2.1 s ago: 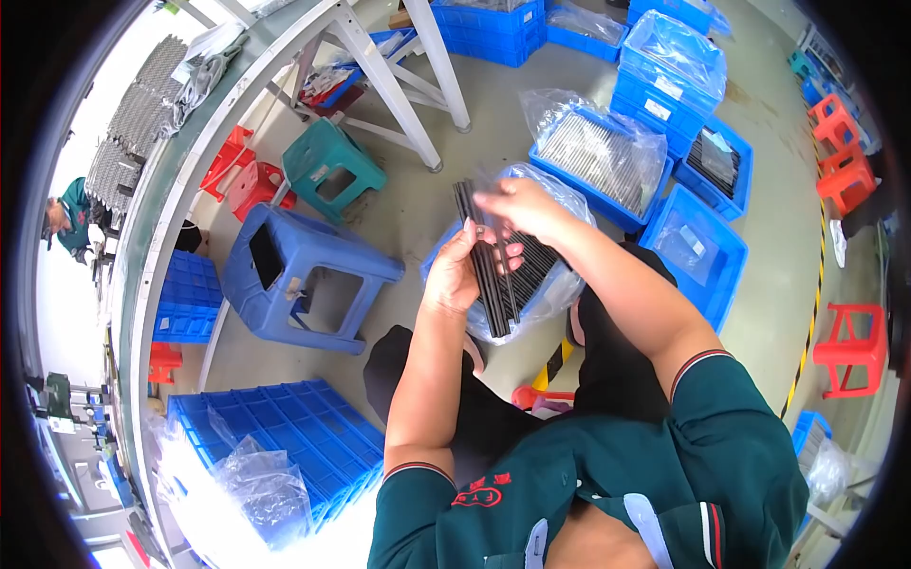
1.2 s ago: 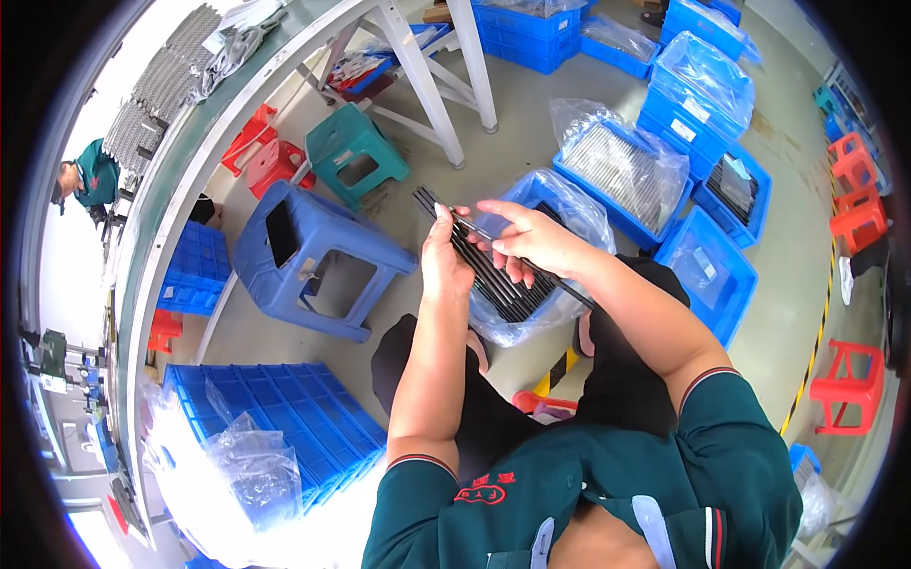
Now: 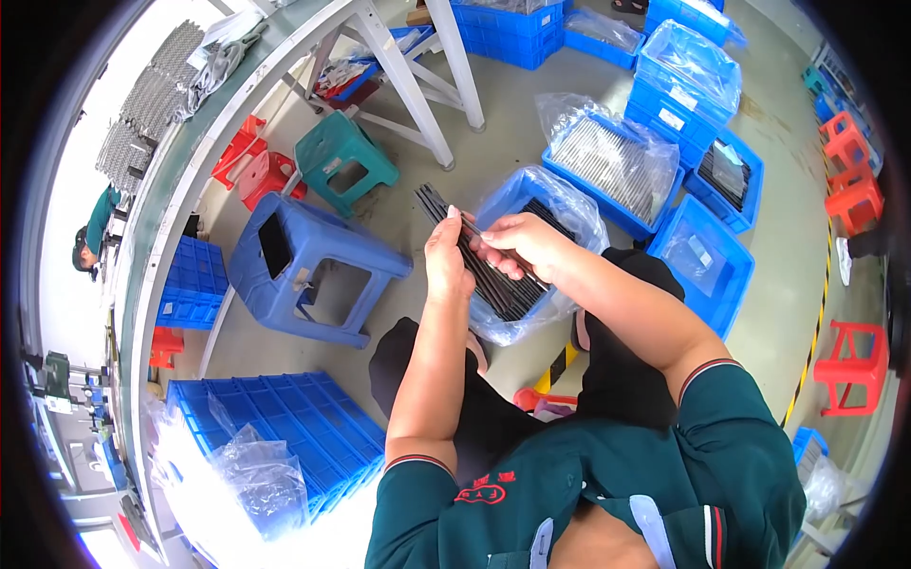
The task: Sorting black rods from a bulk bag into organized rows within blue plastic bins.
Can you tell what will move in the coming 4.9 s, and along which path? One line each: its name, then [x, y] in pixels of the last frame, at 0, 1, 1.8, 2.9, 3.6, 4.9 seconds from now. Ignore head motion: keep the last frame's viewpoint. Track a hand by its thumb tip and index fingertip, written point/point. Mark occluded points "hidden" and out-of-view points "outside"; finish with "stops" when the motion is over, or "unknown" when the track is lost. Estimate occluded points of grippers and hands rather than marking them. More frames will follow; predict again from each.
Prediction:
bundle of black rods: [471, 253] [503, 272] [496, 240] hidden hidden hidden
left hand: [451, 210]/[468, 221] [502, 227]/[514, 244] [472, 205]/[492, 218] [346, 248]/[376, 269] [349, 249]/[379, 273] [362, 246]/[392, 271]
right hand: [483, 238]/[481, 248] [489, 176]/[496, 199] [464, 183]/[468, 202] [507, 268]/[515, 259] [519, 271]/[524, 262] [509, 290]/[513, 280]

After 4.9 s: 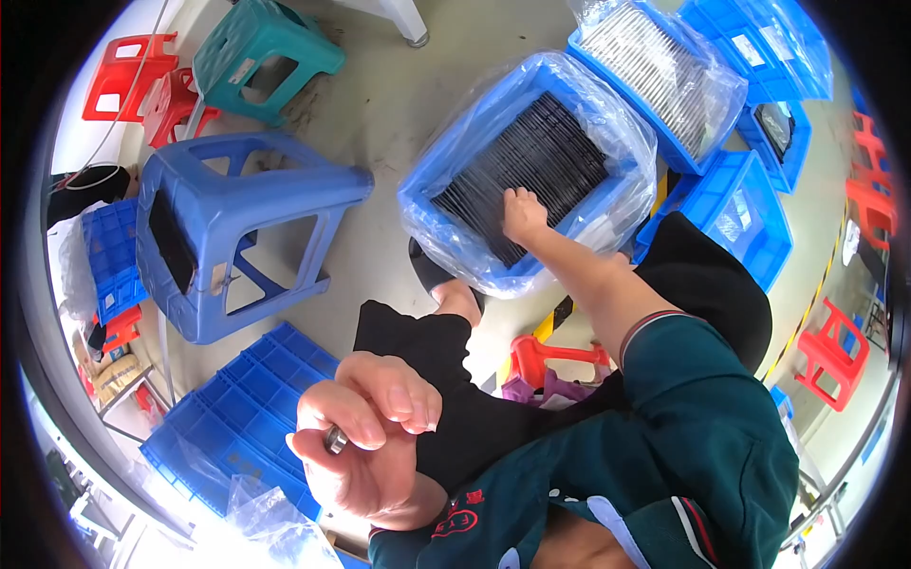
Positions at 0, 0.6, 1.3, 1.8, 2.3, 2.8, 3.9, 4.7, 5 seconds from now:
small metal ring gauge: [335, 440] [329, 440] [348, 451] [369, 446] [352, 438] [384, 409] [471, 251] [499, 261] [513, 275]
blue bin holding a small clear bag: [732, 220] [732, 220] [732, 220] [732, 220] [732, 220] [732, 220] [731, 245] [669, 64] [668, 62]
left hand: [290, 435]/[373, 456] [281, 438]/[363, 455] [302, 450]/[382, 464] [320, 448]/[408, 458] [307, 435]/[387, 456] [328, 410]/[409, 413] [443, 239]/[488, 256] [473, 254]/[513, 268] [485, 262]/[526, 282]
right hand: [508, 214]/[513, 200] [490, 235]/[487, 223] [491, 240]/[483, 229] [492, 169]/[485, 161] [484, 179]/[476, 172] [595, 101]/[586, 87] [701, 313]/[689, 304] [739, 121]/[737, 122] [745, 110]/[746, 110]

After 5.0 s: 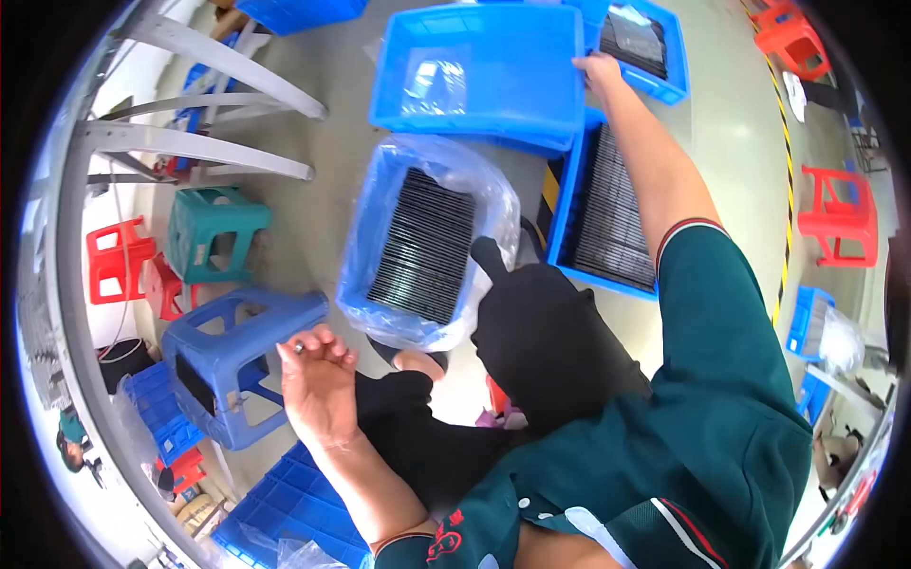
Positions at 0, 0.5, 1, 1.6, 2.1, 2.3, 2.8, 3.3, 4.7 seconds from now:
small metal ring gauge: [299, 349] [303, 350] [312, 336] [314, 330] [319, 328] [325, 325] [320, 323] [285, 339] [245, 359]
bundle of black rods: hidden hidden hidden hidden hidden [612, 265] [607, 263] [614, 238] [316, 353]
left hand: [278, 348]/[310, 349] [283, 351]/[317, 351] [292, 338]/[321, 336] [294, 332]/[321, 331] [300, 328]/[327, 330] [304, 324]/[332, 325] [301, 323]/[328, 322] [266, 343]/[294, 339] [236, 362]/[253, 351]
right hand: [572, 58]/[577, 55] [634, 216]/[628, 207] [581, 262]/[571, 256] [580, 274]/[576, 268] [588, 273]/[578, 263] [612, 272]/[604, 262] [630, 279]/[629, 269] [605, 245]/[612, 247] [346, 382]/[343, 366]

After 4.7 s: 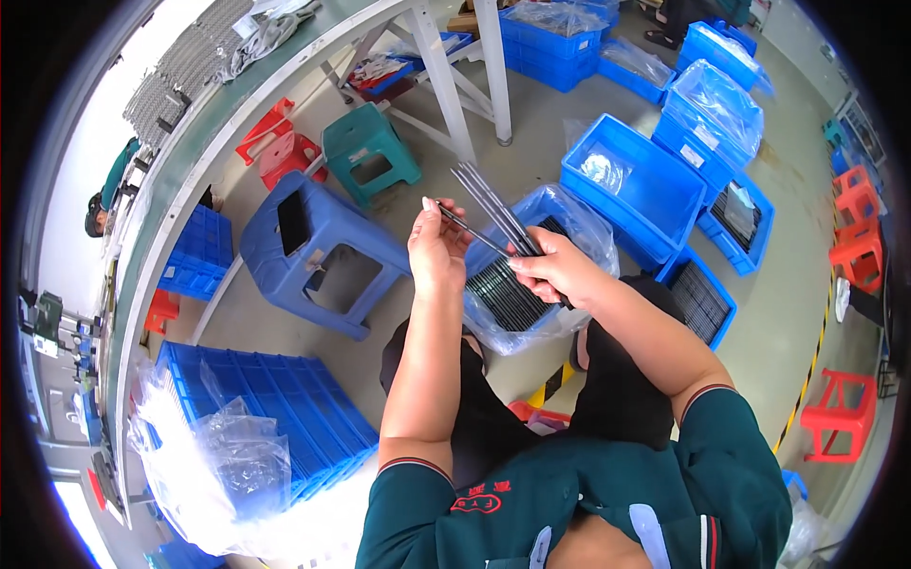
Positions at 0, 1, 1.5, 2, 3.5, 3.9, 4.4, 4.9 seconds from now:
bundle of black rods: [510, 230] [626, 146] [513, 203] [510, 240] [586, 165] [506, 214] [500, 240] [504, 240]
left hand: [427, 200]/[447, 206] [519, 260]/[524, 285] [524, 252]/[529, 272] [414, 207]/[437, 209] [516, 241]/[541, 262] [503, 236]/[518, 253] [422, 209]/[444, 213] [475, 213]/[492, 229]
right hand: [515, 261]/[514, 254] [602, 144]/[603, 159] [515, 218]/[527, 221] [515, 260]/[521, 257] [568, 164]/[572, 184] [504, 224]/[519, 230] [514, 248]/[523, 251] [512, 226]/[518, 234]

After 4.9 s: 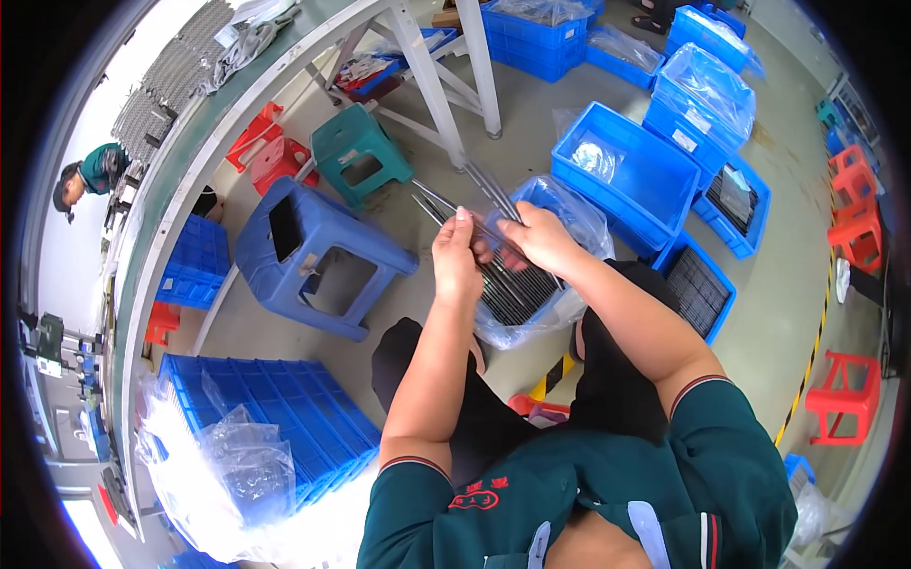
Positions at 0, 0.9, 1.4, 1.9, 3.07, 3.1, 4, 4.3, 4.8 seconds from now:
bundle of black rods: [494, 235] [510, 251] [464, 256] [466, 254] [508, 302] [507, 305] [443, 252] [448, 251] [486, 248]
left hand: [463, 210]/[480, 224] [502, 232]/[520, 248] [418, 212]/[438, 216] [440, 208]/[460, 215] [518, 249]/[525, 275] [518, 252]/[525, 278] [414, 212]/[435, 216] [413, 211]/[433, 215] [475, 215]/[496, 231]
right hand: [501, 221]/[508, 228] [502, 214]/[515, 227] [506, 231]/[510, 234] [502, 243]/[505, 244] [577, 137]/[576, 154] [590, 131]/[587, 149] [508, 230]/[510, 243] [503, 248]/[505, 255] [489, 221]/[482, 226]

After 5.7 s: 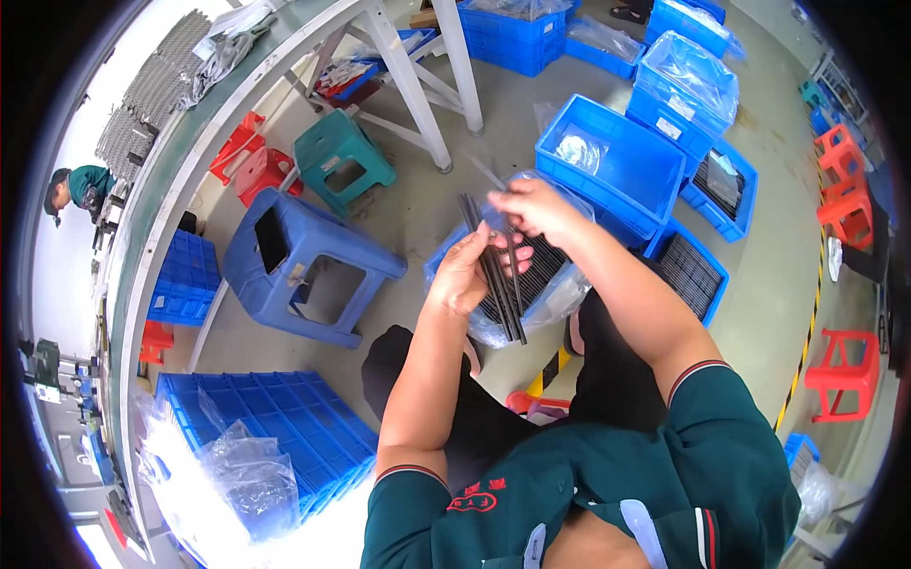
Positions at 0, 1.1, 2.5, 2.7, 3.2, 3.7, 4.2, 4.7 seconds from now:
small metal ring gauge: hidden hidden [410, 231] [404, 241] [388, 249] [402, 243] [450, 227] [481, 220]
bundle of black rods: [491, 267] [478, 260] [489, 217] [488, 231] hidden hidden hidden hidden
left hand: [480, 225]/[503, 240] [464, 217]/[485, 229] [395, 224]/[416, 233] [385, 233]/[414, 247] [370, 235]/[401, 265] [386, 229]/[414, 254] [437, 214]/[455, 238] [472, 208]/[484, 229]
right hand: [495, 192]/[507, 206] [476, 227]/[468, 211] [470, 180]/[479, 197] [468, 231]/[480, 241] [492, 281]/[493, 279] [505, 271]/[506, 269] [682, 258]/[680, 252] [648, 340]/[648, 328]

